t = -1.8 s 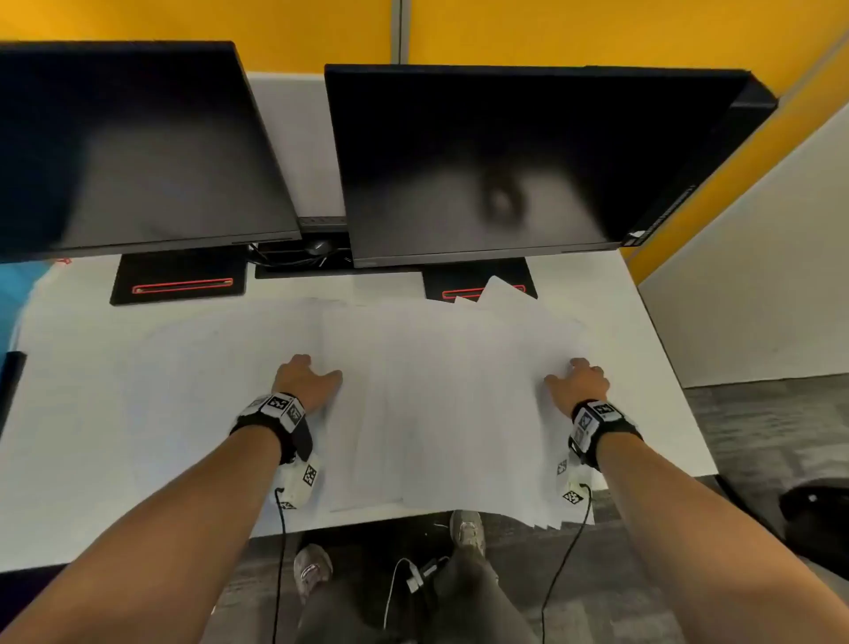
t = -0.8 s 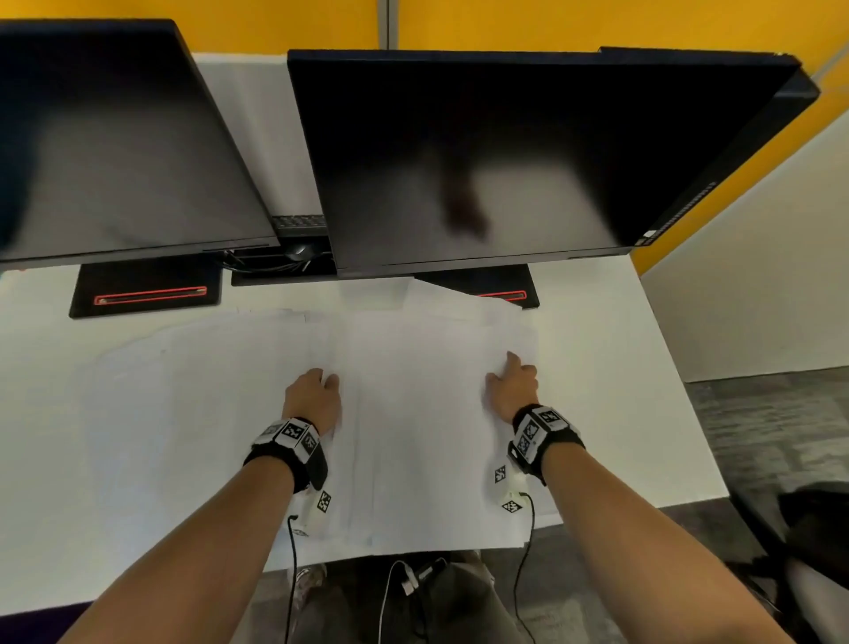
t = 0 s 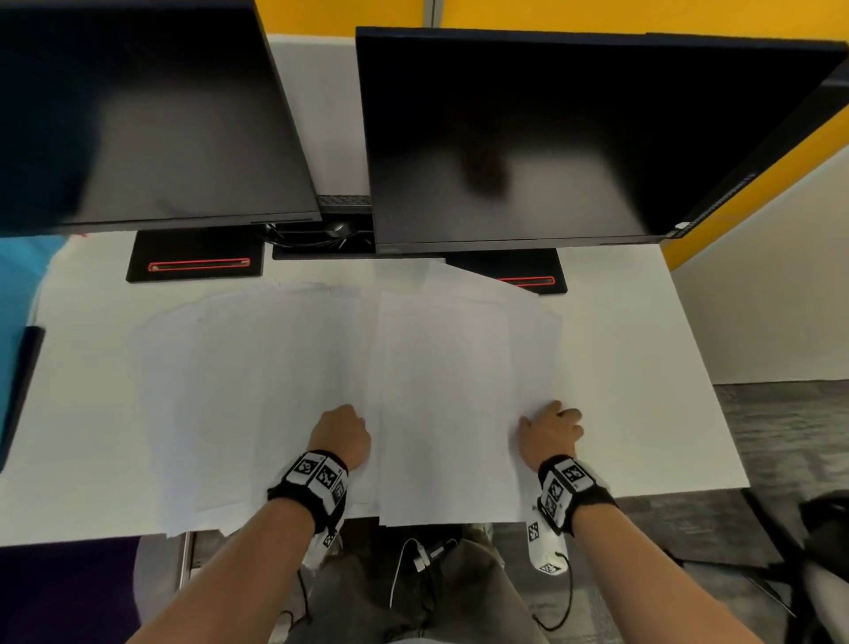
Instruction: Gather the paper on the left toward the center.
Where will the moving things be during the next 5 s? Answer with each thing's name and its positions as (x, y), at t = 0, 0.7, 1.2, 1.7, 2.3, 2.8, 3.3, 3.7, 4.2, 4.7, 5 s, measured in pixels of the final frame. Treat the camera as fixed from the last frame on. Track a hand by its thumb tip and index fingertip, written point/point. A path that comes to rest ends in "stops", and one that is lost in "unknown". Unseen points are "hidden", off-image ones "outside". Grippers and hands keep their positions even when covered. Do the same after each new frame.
stack of white paper sheets: (448, 405) (440, 396) (449, 408) (442, 413) (397, 404) (398, 402) (417, 407) (420, 411) (380, 411) stops
left hand: (357, 415)/(353, 430) (368, 340)/(363, 339) (385, 390)/(366, 387) (367, 400)/(357, 390) (237, 383)/(172, 402) (310, 380)/(275, 372) (361, 402)/(350, 401) (366, 435)/(361, 441) (207, 389)/(123, 425) (269, 385)/(205, 390) (273, 378)/(250, 375)
right hand: (530, 420)/(561, 409) (494, 341)/(519, 320) (512, 392)/(541, 378) (513, 393)/(547, 388) (478, 381)/(523, 361) (472, 387)/(515, 360) (463, 389)/(497, 372) (474, 418)/(504, 399) (465, 409)/(497, 387) (460, 402)/(496, 383) (455, 405)/(492, 381)

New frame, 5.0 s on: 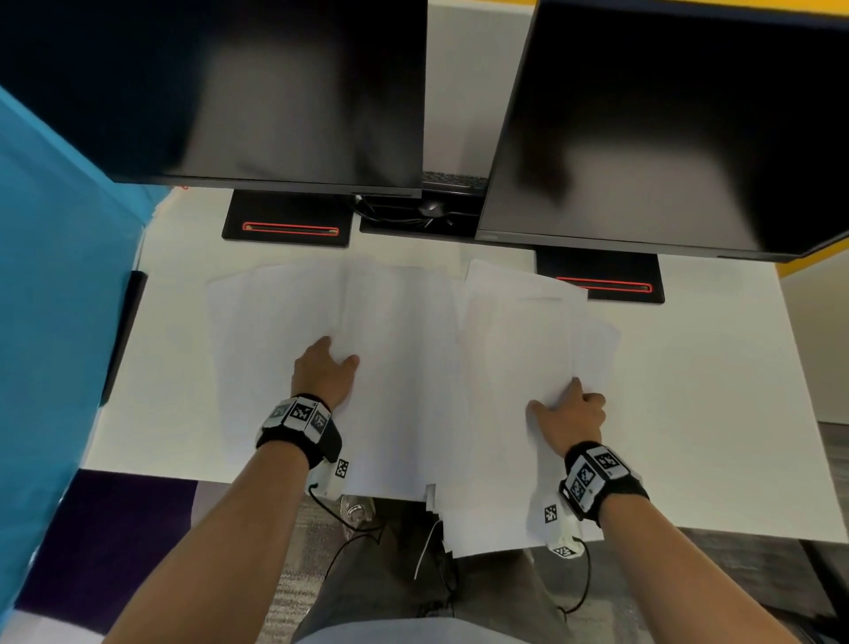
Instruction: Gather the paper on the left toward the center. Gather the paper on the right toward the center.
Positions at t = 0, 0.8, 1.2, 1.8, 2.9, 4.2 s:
stack of white paper sheets: (458, 398) (482, 405) (490, 405) (489, 408) (456, 402) (471, 404)
left hand: (358, 352)/(333, 345) (425, 362)/(405, 350) (431, 335)/(408, 325) (428, 411)/(411, 422) (332, 347)/(304, 337) (409, 367)/(382, 351)
right hand: (534, 405)/(573, 386) (517, 360)/(524, 356) (558, 350)/(588, 355) (542, 429)/(563, 414) (512, 403)/(567, 373) (534, 377)/(553, 376)

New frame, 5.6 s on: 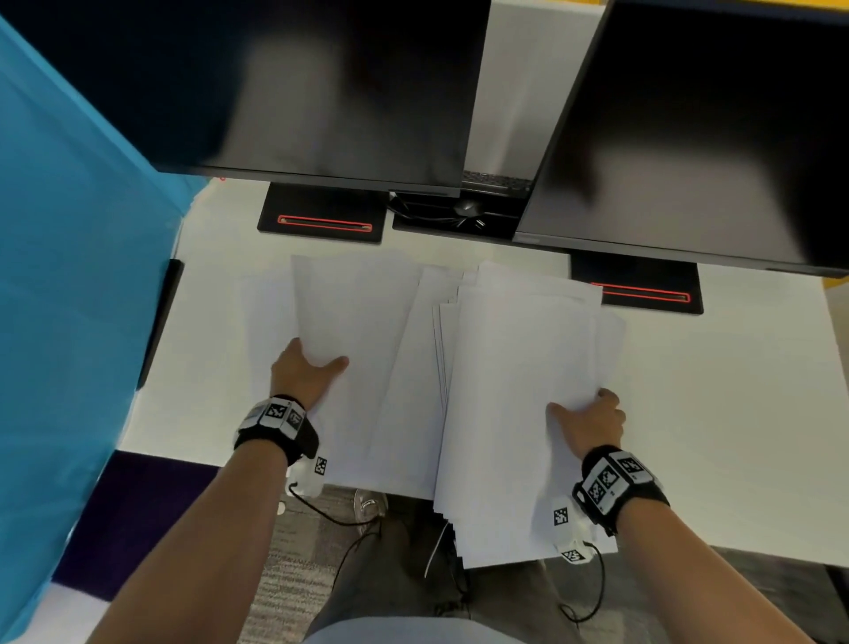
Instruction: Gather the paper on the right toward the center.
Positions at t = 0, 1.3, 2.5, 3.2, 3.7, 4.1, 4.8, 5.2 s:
stack of white paper sheets: (484, 405) (516, 407) (504, 409) (477, 400) (475, 395) (470, 388) (493, 389) (491, 408)
left hand: (348, 359)/(315, 349) (345, 287)/(343, 268) (477, 390)/(435, 353) (354, 341)/(318, 332) (378, 347)/(353, 348) (357, 321)/(339, 337) (434, 342)/(427, 340) (430, 337)/(376, 336)
right hand: (553, 409)/(601, 396) (540, 394)/(566, 396) (532, 379)/(588, 363) (534, 384)/(592, 368) (530, 386)/(568, 376) (538, 394)/(568, 384) (569, 379)/(566, 375) (574, 363)/(596, 369)

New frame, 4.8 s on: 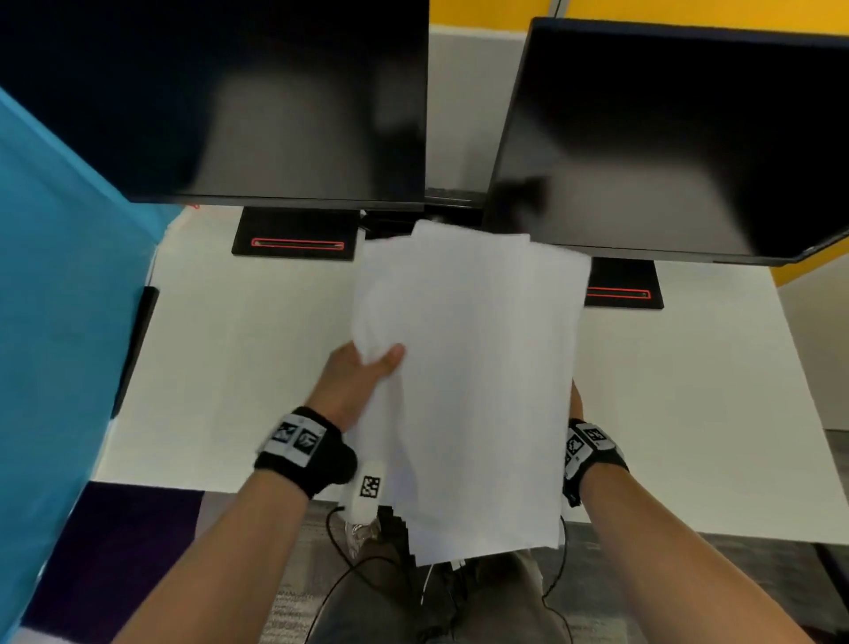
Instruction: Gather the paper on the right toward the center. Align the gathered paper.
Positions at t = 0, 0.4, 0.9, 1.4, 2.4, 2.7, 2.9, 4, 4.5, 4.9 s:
stack of white paper sheets: (467, 392) (468, 412) (460, 393) (453, 398) (447, 406) (453, 410) (446, 405) (445, 413) stops
left hand: (402, 347)/(397, 346) (403, 346)/(351, 349) (379, 359)/(358, 365) (361, 395)/(344, 396) (360, 383)/(359, 394) (364, 368)/(354, 391) (369, 310)/(352, 331) (353, 386)/(357, 393) (394, 364)/(363, 379) (413, 367)/(399, 361)
right hand: (542, 379)/(539, 375) (544, 362)/(566, 367) (530, 373)/(558, 367) (541, 412)/(541, 434) (528, 407)/(537, 423) (542, 391)/(554, 404) (513, 327)/(534, 330) (535, 407)/(532, 398) (506, 376)/(541, 371) (465, 364)/(500, 353)

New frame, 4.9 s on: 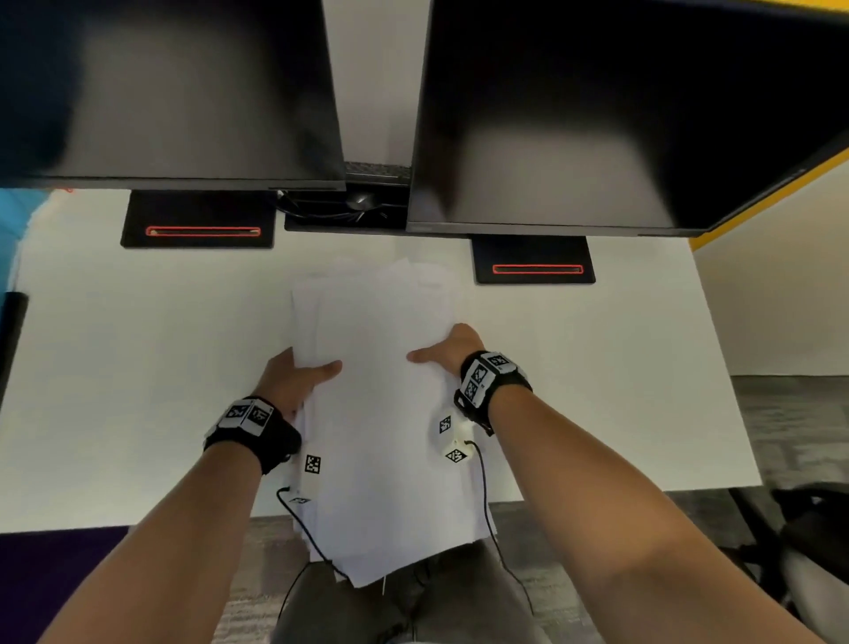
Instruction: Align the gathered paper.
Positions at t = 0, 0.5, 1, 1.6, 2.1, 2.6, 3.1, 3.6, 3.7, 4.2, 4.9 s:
stack of white paper sheets: (385, 414) (383, 349) (421, 264) (403, 238) (417, 261) (414, 287) (416, 301) (397, 294) (397, 299) (418, 296) (406, 317)
left hand: (347, 363)/(331, 358) (324, 336)/(316, 312) (340, 299)/(316, 264) (313, 287)/(278, 251) (337, 295)/(308, 265) (351, 190)/(213, 101) (404, 197)/(366, 250) (284, 307)/(203, 210) (324, 352)/(291, 272) (354, 304)/(330, 288) (339, 324)/(306, 283)
right hand: (403, 355)/(440, 339) (440, 347)/(444, 320) (474, 304)/(495, 261) (478, 298)/(499, 266) (475, 281)/(500, 248) (468, 291)/(485, 249) (464, 316)/(476, 270) (468, 298)/(473, 264) (471, 296)/(477, 262) (466, 299)/(491, 259) (469, 331)/(485, 285)

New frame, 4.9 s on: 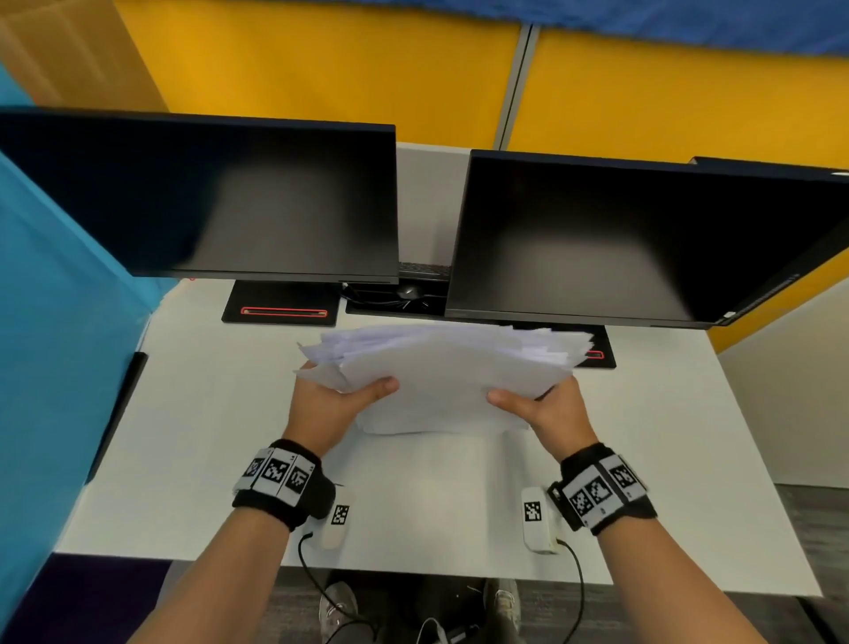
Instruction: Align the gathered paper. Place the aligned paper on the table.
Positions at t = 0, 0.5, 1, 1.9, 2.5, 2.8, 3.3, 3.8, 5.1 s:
stack of white paper sheets: (442, 378) (449, 379) (452, 372) (447, 400) (452, 397) (386, 313) (410, 304) (453, 360) (446, 395)
left hand: (390, 382)/(369, 348) (404, 371)/(364, 323) (408, 319)/(357, 285) (406, 402)/(387, 352) (404, 383)/(392, 376) (339, 340)/(327, 324) (354, 354)/(349, 333) (366, 382)/(340, 361) (376, 412)/(366, 403)
right hand: (492, 394)/(504, 356) (497, 382)/(517, 348) (528, 327)/(531, 321) (494, 397)/(509, 358) (489, 400)/(501, 372) (500, 418)/(510, 399) (490, 386)/(508, 350) (540, 386)/(557, 364) (519, 419)/(526, 404)

